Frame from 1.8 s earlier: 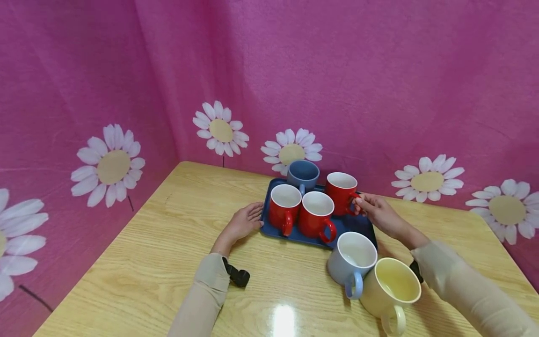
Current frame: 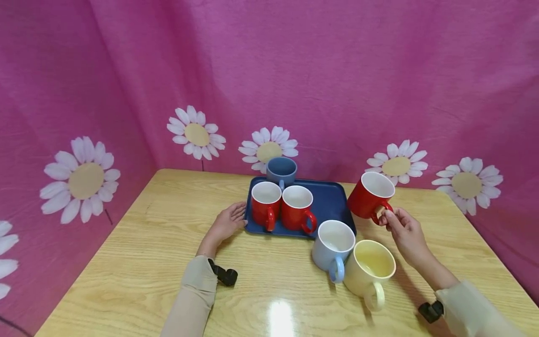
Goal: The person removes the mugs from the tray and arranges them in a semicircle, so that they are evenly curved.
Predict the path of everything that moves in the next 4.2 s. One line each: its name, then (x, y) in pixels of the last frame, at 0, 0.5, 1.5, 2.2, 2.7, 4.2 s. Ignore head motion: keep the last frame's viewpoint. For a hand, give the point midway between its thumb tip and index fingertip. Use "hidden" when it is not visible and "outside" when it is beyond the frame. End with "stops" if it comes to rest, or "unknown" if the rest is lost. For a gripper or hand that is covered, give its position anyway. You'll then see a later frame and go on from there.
large red mug with white interior: (371, 196) (392, 207) (423, 243) (429, 266) (426, 278) (413, 300)
right hand: (382, 212) (402, 227) (438, 269) (452, 292) (451, 304) (420, 330)

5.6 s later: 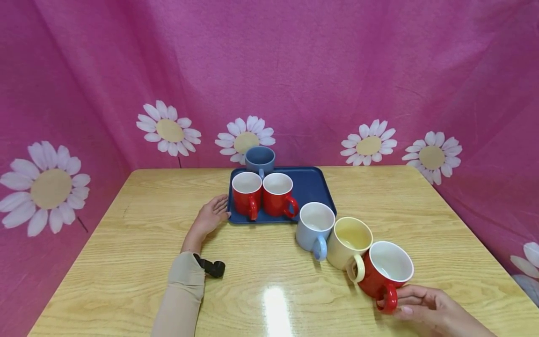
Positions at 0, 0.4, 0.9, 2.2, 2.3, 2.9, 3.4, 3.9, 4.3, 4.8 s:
left hand: (234, 201) (234, 201) (233, 202) (232, 202) (233, 201) (233, 198) (241, 192) (254, 204) (260, 205) (260, 202)
right hand: (394, 295) (422, 265) (395, 217) (333, 207) stops

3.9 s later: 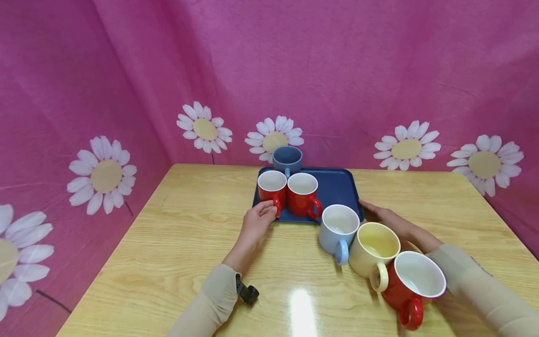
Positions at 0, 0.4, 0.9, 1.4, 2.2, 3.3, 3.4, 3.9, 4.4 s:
small red mug with white interior: (272, 192) (272, 191) (272, 189) (265, 187) (290, 221) (300, 225) (300, 226) (303, 226) (304, 228)
left hand: (279, 203) (285, 204) (284, 201) (277, 199) (299, 243) (309, 248) (310, 249) (313, 249) (316, 252)

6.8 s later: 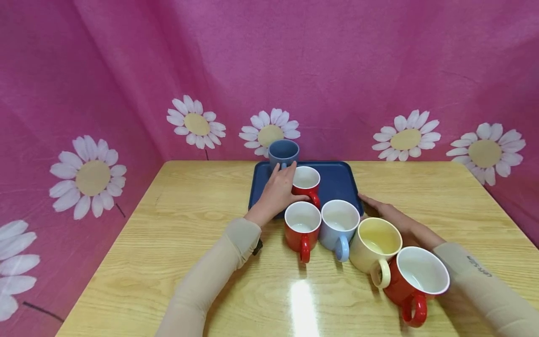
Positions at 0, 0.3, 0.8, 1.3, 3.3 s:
left hand: (304, 178) (304, 178) (296, 179) (301, 180) (301, 196)

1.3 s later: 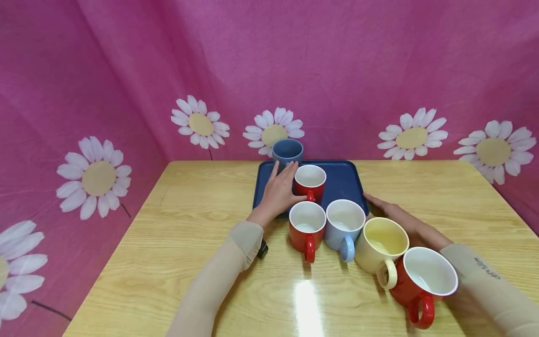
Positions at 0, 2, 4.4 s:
small red mug with white interior: (310, 184) (312, 183) (297, 172)
left hand: (305, 179) (305, 196) (290, 189)

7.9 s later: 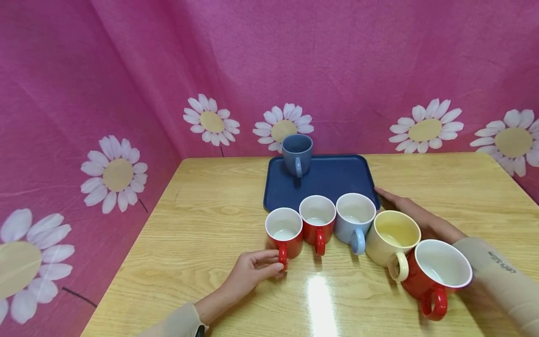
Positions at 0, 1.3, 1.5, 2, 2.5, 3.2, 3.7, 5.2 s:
dark blue-gray mug: (297, 154) (297, 154) (297, 154) (297, 154) (297, 154) (299, 150) (298, 150) (274, 159)
left hand: (287, 256) (267, 175) (273, 170) (285, 164) (295, 163) (306, 168) (304, 167) (279, 181)

